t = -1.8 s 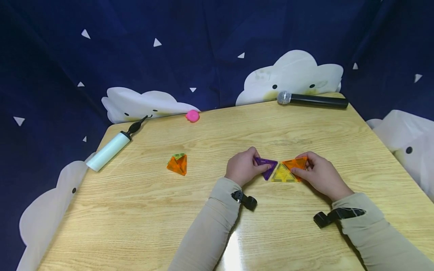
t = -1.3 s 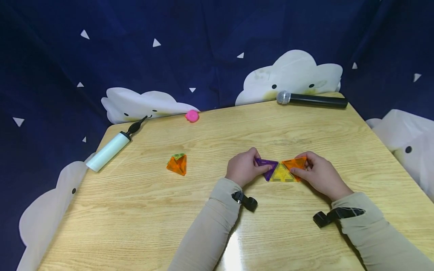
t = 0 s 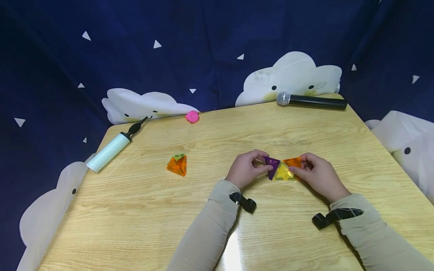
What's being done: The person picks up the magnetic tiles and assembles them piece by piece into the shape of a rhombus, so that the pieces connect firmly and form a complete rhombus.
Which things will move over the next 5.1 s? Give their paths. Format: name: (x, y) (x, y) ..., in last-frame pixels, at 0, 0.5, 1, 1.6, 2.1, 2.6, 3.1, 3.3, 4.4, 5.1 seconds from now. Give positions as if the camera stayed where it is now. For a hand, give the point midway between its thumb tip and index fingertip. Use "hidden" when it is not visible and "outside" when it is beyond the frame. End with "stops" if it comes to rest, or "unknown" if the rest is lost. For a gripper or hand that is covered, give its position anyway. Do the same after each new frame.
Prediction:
left hand: (272, 162) (276, 164) (279, 167) stops

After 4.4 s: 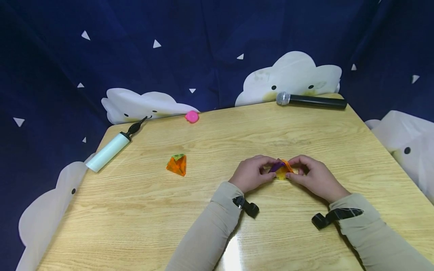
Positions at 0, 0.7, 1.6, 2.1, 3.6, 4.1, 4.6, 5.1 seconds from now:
orange triangular magnetic tile: (288, 166) (288, 166) (288, 166) (288, 166) (288, 166) (287, 167) (286, 175) (282, 174)
left hand: (279, 168) (279, 168) (279, 168) (279, 169) (279, 169) (278, 168) (276, 165) (271, 162)

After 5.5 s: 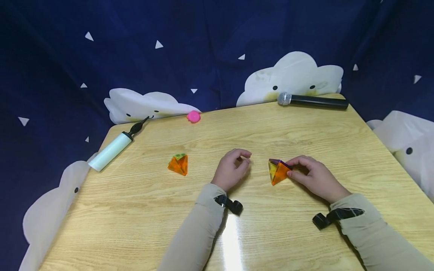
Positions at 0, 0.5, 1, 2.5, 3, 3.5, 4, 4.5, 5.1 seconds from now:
purple triangular magnetic tile: (279, 162) (279, 161) (279, 162) (279, 162) (279, 162) (278, 161) (273, 158) (265, 154) (258, 153)
orange triangular magnetic tile: (280, 173) (280, 173) (280, 173) (280, 173) (280, 173) (277, 171) (272, 168) (264, 163) (258, 162)
yellow triangular magnetic tile: (273, 171) (273, 171) (273, 170) (273, 170) (273, 170) (271, 168) (265, 164) (258, 160) (252, 160)
orange and green magnetic tile pyramid: (179, 164) (179, 164) (179, 164) (181, 164) (184, 168) (188, 167) (193, 167) (205, 167) (209, 167)
left hand: (251, 157) (223, 148) (190, 141) (183, 159) (186, 167) (189, 168) (194, 167) (207, 168) (212, 167)
right hand: (287, 169) (287, 169) (287, 169) (287, 169) (285, 171) (282, 170) (276, 166) (268, 161) (266, 160)

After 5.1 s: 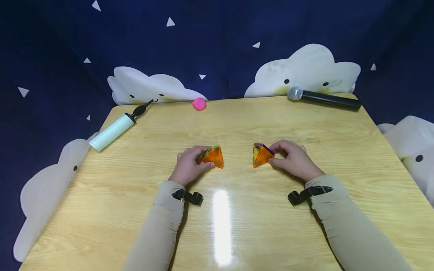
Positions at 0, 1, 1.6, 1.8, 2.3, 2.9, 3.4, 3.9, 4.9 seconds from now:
purple triangular magnetic tile: (263, 147) (260, 147) (257, 146) (255, 146) (252, 147) stops
orange triangular magnetic tile: (262, 156) (260, 156) (256, 156) (254, 156) (251, 156) stops
yellow triangular magnetic tile: (256, 154) (253, 154) (250, 153) (248, 153) (245, 154) (244, 154) (244, 154) (243, 154) hidden
orange and green magnetic tile pyramid: (214, 157) (221, 157) (226, 156) (227, 156) (231, 156) stops
left hand: (215, 157) (221, 157) (226, 156) (227, 156) (231, 155) (226, 155) (220, 159) stops
right hand: (270, 155) (267, 155) (264, 155) (261, 155) (259, 154) (261, 155) stops

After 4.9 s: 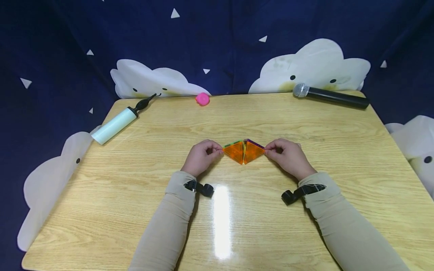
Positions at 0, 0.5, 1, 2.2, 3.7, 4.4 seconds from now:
left hand: (224, 152) (224, 151) (224, 148) (229, 144) (229, 147) (239, 149)
right hand: (267, 151) (265, 151) (266, 150) (262, 149) (264, 148) (258, 150)

